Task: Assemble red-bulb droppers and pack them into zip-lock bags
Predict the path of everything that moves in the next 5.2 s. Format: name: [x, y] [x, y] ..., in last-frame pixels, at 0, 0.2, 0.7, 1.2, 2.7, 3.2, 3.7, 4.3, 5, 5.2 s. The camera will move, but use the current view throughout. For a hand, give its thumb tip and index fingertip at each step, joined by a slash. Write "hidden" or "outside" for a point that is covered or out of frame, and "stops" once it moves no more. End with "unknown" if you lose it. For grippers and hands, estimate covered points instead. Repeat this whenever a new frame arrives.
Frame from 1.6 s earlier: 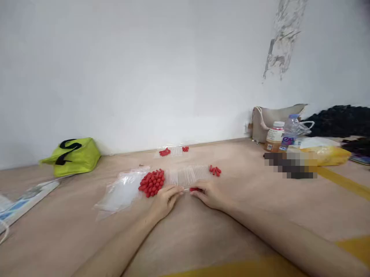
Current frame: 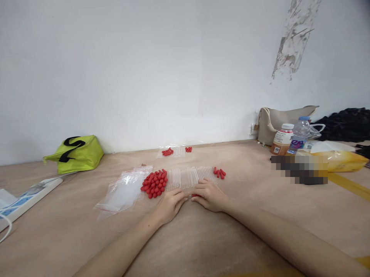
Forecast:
red rubber bulb: [195, 195] [198, 192] [200, 192] [197, 176] [206, 166] stops
clear glass dropper tube: [187, 196] [187, 194] [189, 194] [189, 187] [210, 176] stops
red rubber bulb: hidden hidden hidden hidden hidden hidden [226, 169] [195, 181] [194, 192] [193, 191]
left hand: [187, 198]/[192, 196] [183, 196]/[186, 193] [183, 197]/[183, 199] [187, 195]/[187, 196] [183, 176]/[182, 179] [187, 173]/[183, 171] [189, 168]/[185, 170] [176, 193]/[179, 192] [177, 196]/[184, 194] [177, 195]/[185, 194]
right hand: [192, 199]/[189, 197] [195, 196]/[193, 194] [196, 195]/[197, 196] [190, 185]/[193, 184] [224, 167]/[228, 170] [222, 172]/[222, 176] [223, 168]/[225, 171] [195, 184]/[192, 184] [192, 194]/[190, 195] [192, 194]/[190, 195]

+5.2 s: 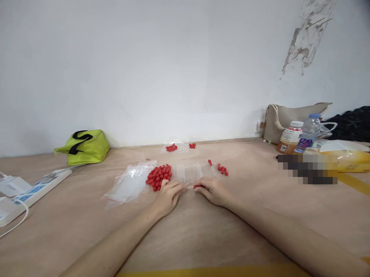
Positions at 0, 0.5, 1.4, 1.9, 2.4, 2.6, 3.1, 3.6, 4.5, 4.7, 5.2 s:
red rubber bulb: [197, 185] [199, 189] [201, 179] [215, 157] [216, 162] stops
clear glass dropper tube: [188, 188] [190, 189] [189, 184] [219, 169] [218, 172] [218, 172] [218, 172] [218, 172] hidden hidden hidden
red rubber bulb: hidden hidden hidden hidden hidden hidden [227, 167] [229, 167] [200, 175] [198, 182] [198, 185]
clear glass dropper tube: hidden hidden hidden hidden hidden hidden hidden hidden [185, 180] [188, 183] [189, 186]
left hand: [181, 189]/[189, 188] [185, 190]/[190, 190] [188, 191]/[191, 183] [185, 191]/[188, 191] [183, 188]/[181, 192] [185, 185]/[185, 186] [205, 166]/[195, 166] [203, 168]/[198, 164] [176, 183]/[183, 181] [179, 187]/[186, 184] [180, 189]/[188, 185]
right hand: [196, 188]/[194, 189] [196, 191]/[194, 191] [193, 183]/[196, 176] [214, 159]/[214, 162] [220, 159]/[222, 160] [225, 169]/[231, 170] [225, 171]/[228, 168] [227, 170]/[228, 168] [200, 178]/[194, 175] [198, 185]/[192, 182] [198, 186]/[193, 187]

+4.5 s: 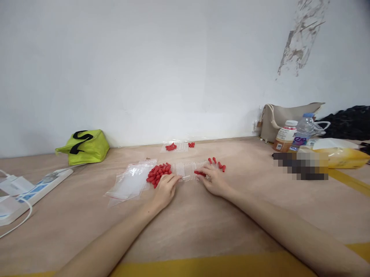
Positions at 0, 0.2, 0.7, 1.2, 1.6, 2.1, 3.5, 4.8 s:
red rubber bulb: [199, 173] [197, 179] [197, 182] [198, 185] [199, 187] [198, 183] [214, 160] [214, 160]
clear glass dropper tube: [184, 178] [187, 181] [189, 184] [189, 186] [190, 188] [190, 186] [218, 171] hidden
red rubber bulb: hidden hidden hidden hidden hidden [226, 169] [226, 169] [212, 175]
left hand: [176, 181]/[183, 178] [179, 184]/[185, 182] [180, 186]/[188, 183] [182, 188]/[189, 185] [186, 189]/[191, 187] [186, 188]/[191, 186] [186, 188]/[181, 191] [199, 166]/[192, 165]
right hand: [199, 175]/[194, 173] [197, 182]/[191, 180] [197, 184]/[193, 184] [197, 188]/[193, 187] [196, 190]/[194, 188] [195, 189]/[192, 185] [225, 164]/[230, 165] [209, 177]/[212, 175]

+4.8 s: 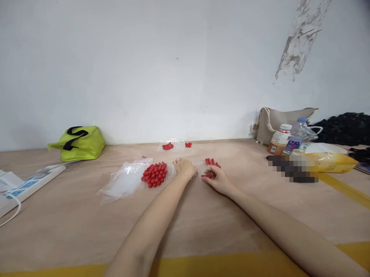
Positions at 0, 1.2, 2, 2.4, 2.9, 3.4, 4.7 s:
red rubber bulb: [206, 176] [193, 184] [193, 188] [194, 190] [194, 181] [218, 152] hidden
clear glass dropper tube: hidden [184, 186] [185, 190] [186, 191] [184, 185] [218, 166] hidden
left hand: [194, 167]/[187, 165] [179, 187]/[182, 187] [182, 191]/[184, 196] [185, 192]/[187, 196] [185, 191]/[188, 188] [183, 190]/[185, 189] [172, 170]/[170, 171]
right hand: [203, 178]/[206, 175] [194, 189]/[189, 187] [194, 190]/[189, 191] [192, 193]/[190, 194] [191, 186]/[189, 183] [215, 148]/[216, 146] [224, 162]/[224, 164]

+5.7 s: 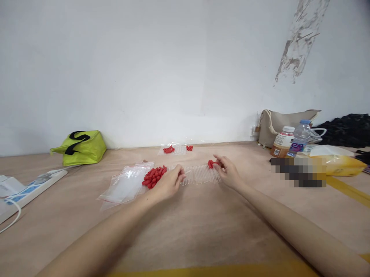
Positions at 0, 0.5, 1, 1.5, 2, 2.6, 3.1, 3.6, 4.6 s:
red rubber bulb: [219, 164] [195, 187] [196, 190] [197, 192] [197, 192] [197, 195] [211, 165] [222, 160] [220, 165]
clear glass dropper tube: [184, 175] [185, 190] [186, 191] [187, 192] [187, 193] [187, 196] [206, 181] [224, 173] [223, 175]
left hand: [183, 175]/[185, 177] [180, 192]/[184, 192] [180, 193]/[185, 194] [182, 194]/[187, 198] [182, 195]/[188, 197] [185, 196]/[188, 199] [187, 200]/[192, 192] [187, 202]/[192, 196] [187, 202]/[193, 196]
right hand: [215, 164]/[212, 159] [198, 191]/[193, 189] [197, 193]/[192, 192] [196, 194]/[191, 194] [196, 194]/[192, 195] [193, 197]/[190, 197] [211, 160]/[211, 154] [220, 163]/[220, 161] [220, 172]/[225, 177]

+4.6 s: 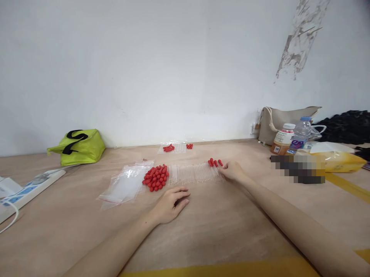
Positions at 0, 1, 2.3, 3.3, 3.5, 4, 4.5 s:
red rubber bulb: hidden hidden [173, 177] [182, 187] [183, 189] [184, 192] [185, 195]
clear glass dropper tube: hidden hidden [197, 176] [192, 186] [193, 189] [193, 191] [194, 194]
left hand: [188, 200]/[193, 194] [177, 186]/[178, 187] [176, 176]/[175, 178] [185, 189]/[187, 189] [185, 190]/[188, 192] [187, 194]/[187, 197] [188, 196]/[188, 201]
right hand: [220, 170]/[226, 175] [211, 168]/[208, 164] [204, 179]/[201, 180] [199, 189]/[197, 192] [198, 189]/[197, 193] [198, 191]/[198, 194] [197, 193]/[200, 198]

